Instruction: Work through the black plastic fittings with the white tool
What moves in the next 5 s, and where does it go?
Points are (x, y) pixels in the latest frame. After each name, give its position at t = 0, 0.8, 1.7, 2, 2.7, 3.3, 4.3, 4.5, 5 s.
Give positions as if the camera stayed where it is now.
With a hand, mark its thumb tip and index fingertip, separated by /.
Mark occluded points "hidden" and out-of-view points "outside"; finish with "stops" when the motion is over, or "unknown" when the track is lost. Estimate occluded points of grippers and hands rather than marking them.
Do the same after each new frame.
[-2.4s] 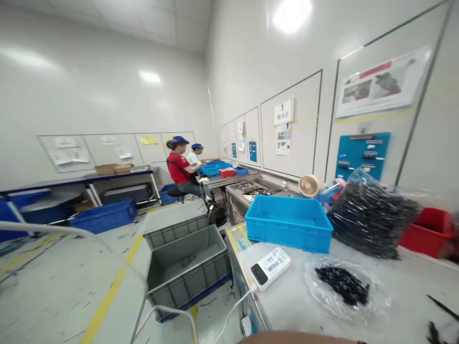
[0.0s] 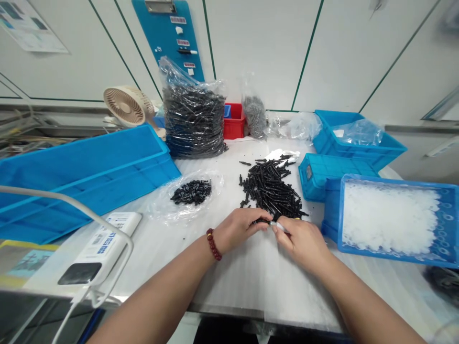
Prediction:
white hand tool: (278, 226) (277, 224) (282, 214) (281, 215) (278, 219) (276, 224) (275, 225) (274, 226) (279, 228)
handful of black plastic fittings: (262, 221) (260, 219) (238, 194) (245, 209) (254, 214) (255, 217) (256, 219) stops
left hand: (271, 224)/(272, 222) (269, 222)/(272, 220) (247, 197)/(238, 193) (246, 214)/(243, 216) (260, 216)/(265, 215) (266, 223)/(266, 219) (266, 223)/(269, 221) stops
right hand: (276, 227)/(281, 234) (279, 227)/(281, 234) (281, 217)/(284, 225) (282, 219)/(281, 225) (282, 224)/(282, 230) (281, 228)/(281, 233) (278, 230)/(277, 234) (278, 230)/(278, 235) (275, 229)/(283, 237)

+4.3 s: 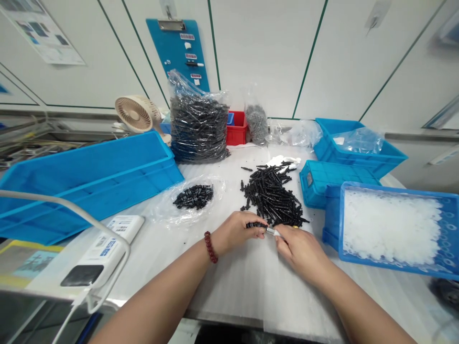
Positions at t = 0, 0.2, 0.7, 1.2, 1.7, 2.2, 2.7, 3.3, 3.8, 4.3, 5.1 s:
white hand tool: (275, 232) (274, 233) (279, 235) (284, 229) (278, 225) (278, 224) (273, 231) (275, 232) (275, 231) (279, 233) (284, 222)
handful of black plastic fittings: (256, 226) (256, 227) (257, 228) (249, 213) (239, 209) (242, 207) (252, 222) (255, 225) (253, 225) (256, 226) (248, 215)
left hand: (266, 230)/(269, 228) (266, 231)/(269, 229) (267, 233)/(270, 230) (260, 217)/(261, 211) (244, 205)/(238, 211) (250, 210)/(250, 213) (265, 228)/(263, 227) (268, 229)/(270, 229) (265, 228)/(268, 229) (266, 231)/(270, 231) (262, 217)/(261, 218)
right hand: (278, 237)/(277, 242) (278, 237)/(278, 242) (275, 236)/(282, 245) (280, 229)/(286, 238) (284, 231)/(274, 222) (280, 228)/(273, 224) (279, 235)/(275, 239) (280, 235)/(273, 238) (279, 235)/(277, 241) (274, 235)/(284, 243) (284, 226)/(285, 230)

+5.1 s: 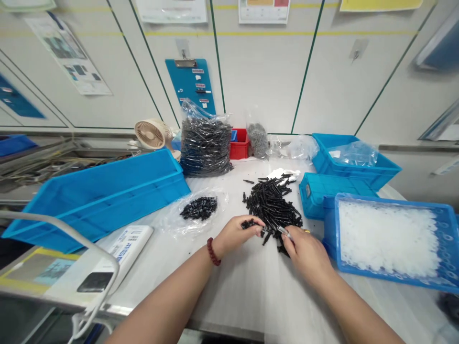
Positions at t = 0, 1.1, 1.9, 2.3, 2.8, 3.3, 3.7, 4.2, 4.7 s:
white hand tool: (284, 231) (279, 234) (281, 244) (275, 237) (275, 238) (280, 243) (280, 242) (282, 243) (278, 233)
handful of black plastic fittings: (249, 225) (246, 219) (259, 237) (256, 229) (255, 229) (257, 234) (257, 233) (261, 236) (246, 225)
left hand: (262, 226)/(261, 227) (256, 224)/(257, 224) (270, 242)/(273, 238) (267, 232)/(271, 231) (266, 231)/(269, 232) (270, 237)/(273, 236) (268, 235)/(271, 234) (273, 239)/(276, 237) (260, 215)/(254, 221)
right hand: (285, 235)/(285, 239) (284, 239)/(283, 245) (275, 243)/(284, 252) (281, 244)/(271, 242) (281, 244)/(272, 243) (277, 241)/(287, 252) (277, 240)/(285, 251) (275, 241)/(287, 252) (282, 238)/(277, 235)

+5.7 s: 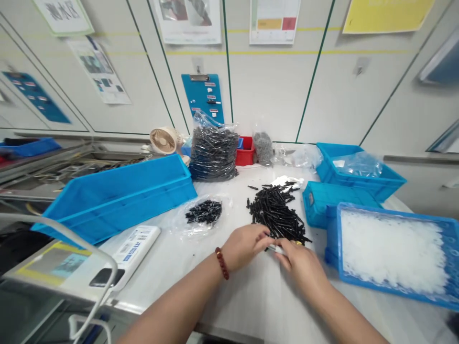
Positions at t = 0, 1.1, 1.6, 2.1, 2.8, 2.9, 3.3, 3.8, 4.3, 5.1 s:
white hand tool: (276, 248) (281, 241) (270, 241) (287, 235) (281, 233) (284, 235) (286, 242) (286, 243) (281, 251) (280, 252)
handful of black plastic fittings: (267, 239) hidden hidden hidden hidden hidden (255, 226) (261, 232) (264, 244) (264, 245)
left hand: (268, 236)/(267, 234) (282, 248)/(296, 248) (276, 250)/(286, 255) (275, 246)/(279, 231) (267, 231)/(267, 239) (271, 238)/(268, 239) (263, 229)/(263, 229) (266, 234)/(265, 233) (271, 247)/(271, 247) (272, 248)/(275, 248)
right hand: (280, 252)/(274, 245) (272, 247)/(270, 262) (265, 252)/(258, 255) (285, 232)/(277, 236) (285, 242)/(278, 230) (288, 242)/(281, 232) (284, 243)/(292, 256) (283, 244)/(291, 257) (281, 252)/(286, 261) (280, 253)/(283, 260)

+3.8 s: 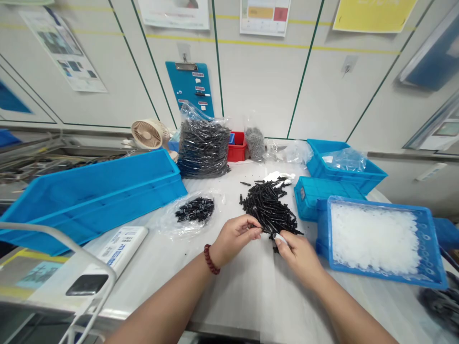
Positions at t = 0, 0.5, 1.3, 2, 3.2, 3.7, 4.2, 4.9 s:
white hand tool: (280, 238) (275, 245) (274, 246) (276, 247) (277, 242) (272, 249) stops
handful of black plastic fittings: (255, 228) (259, 240) (259, 240) (259, 241) (257, 236) (257, 242) stops
left hand: (261, 230)/(260, 229) (266, 242)/(265, 242) (267, 243)/(269, 243) (264, 245)/(268, 244) (259, 239)/(262, 239) (263, 248)/(264, 245) stops
right hand: (277, 239)/(285, 251) (275, 247)/(280, 255) (274, 248)/(277, 255) (272, 247)/(279, 255) (277, 244)/(280, 253) (272, 250)/(275, 256) stops

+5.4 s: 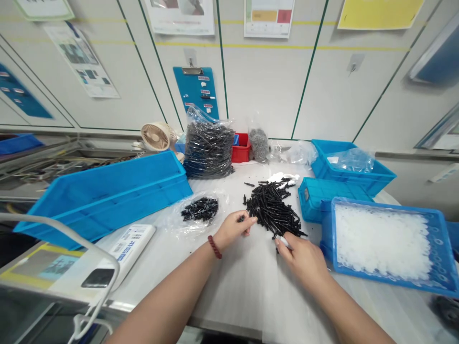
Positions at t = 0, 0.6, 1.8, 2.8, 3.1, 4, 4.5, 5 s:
white hand tool: (283, 241) (282, 241) (276, 249) (277, 248) (278, 248) (280, 238) (278, 241) (275, 248)
handful of black plastic fittings: (242, 219) (248, 221) (259, 241) (258, 240) (258, 240) (243, 217) (250, 228) (255, 240)
left hand: (256, 218)/(250, 224) (247, 223)/(248, 221) (268, 246)/(267, 246) (268, 243)/(269, 245) (267, 243)/(270, 243) (243, 217)/(244, 218) (261, 231)/(259, 232) (269, 246)/(266, 246)
right hand: (279, 240)/(285, 250) (278, 242)/(282, 248) (275, 250)/(280, 257) (275, 248)/(281, 257) (276, 246)/(283, 255) (281, 242)/(280, 245) (280, 244)/(281, 252) (276, 250)/(278, 257)

